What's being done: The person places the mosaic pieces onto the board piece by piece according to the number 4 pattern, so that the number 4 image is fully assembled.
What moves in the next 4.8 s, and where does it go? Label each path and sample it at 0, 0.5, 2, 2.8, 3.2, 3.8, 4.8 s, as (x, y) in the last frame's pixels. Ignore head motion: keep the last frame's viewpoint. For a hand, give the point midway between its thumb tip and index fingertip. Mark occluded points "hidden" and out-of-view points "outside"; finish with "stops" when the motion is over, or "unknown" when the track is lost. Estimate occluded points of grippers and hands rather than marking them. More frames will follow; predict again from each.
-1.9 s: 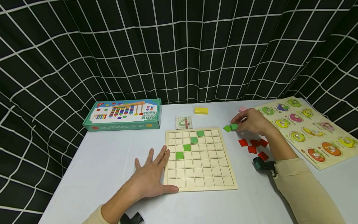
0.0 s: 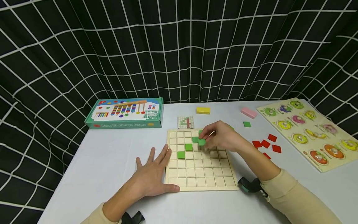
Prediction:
pale green square tile: (202, 142) (193, 151) (181, 163) stops
right hand: (206, 144) (197, 153) (186, 165) (189, 158) (200, 143) (220, 129) (232, 129)

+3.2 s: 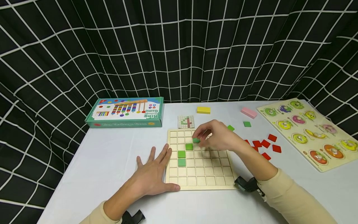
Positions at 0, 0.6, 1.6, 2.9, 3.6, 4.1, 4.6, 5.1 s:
bright green square tile: (230, 128) hidden (230, 129) (228, 129) (220, 132) (211, 137) (203, 145) (195, 154)
right hand: (200, 143) (221, 129) (233, 129) (231, 130) (223, 133) (215, 139) (207, 147) (199, 156)

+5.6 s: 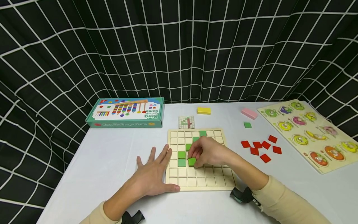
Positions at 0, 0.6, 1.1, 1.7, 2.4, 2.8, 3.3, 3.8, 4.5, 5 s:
right hand: (197, 163) (196, 165) (197, 162) (208, 144) (228, 129) (239, 123) (247, 121) (250, 124) (249, 125) (245, 127)

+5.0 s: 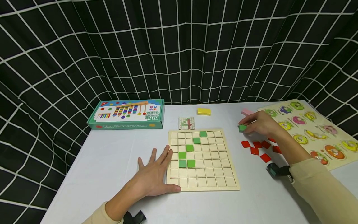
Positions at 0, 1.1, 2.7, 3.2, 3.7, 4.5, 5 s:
pale green square tile: (243, 128) (222, 141) (201, 161) stops
right hand: (245, 127) (224, 141) (205, 163) (205, 164) (205, 164) (215, 154) (232, 143)

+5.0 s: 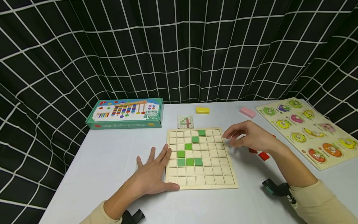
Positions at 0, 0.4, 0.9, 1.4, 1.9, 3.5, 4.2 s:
red square tile: (244, 143) (244, 143) (243, 142) (243, 142) (241, 140) (212, 137) (204, 138)
right hand: (230, 142) (238, 137) (245, 140) (246, 143) (244, 141) (215, 138) (208, 140)

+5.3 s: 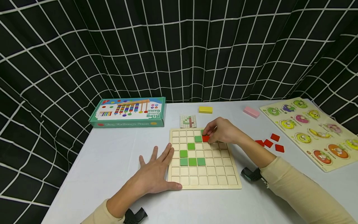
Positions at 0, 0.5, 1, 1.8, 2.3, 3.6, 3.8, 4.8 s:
red square tile: (260, 142) (260, 142) (260, 142) (260, 142) (260, 143) (254, 139) (251, 138) (221, 141)
right hand: (211, 140) (218, 137) (234, 136) (256, 139) (262, 144) (255, 140) (252, 139) (224, 143)

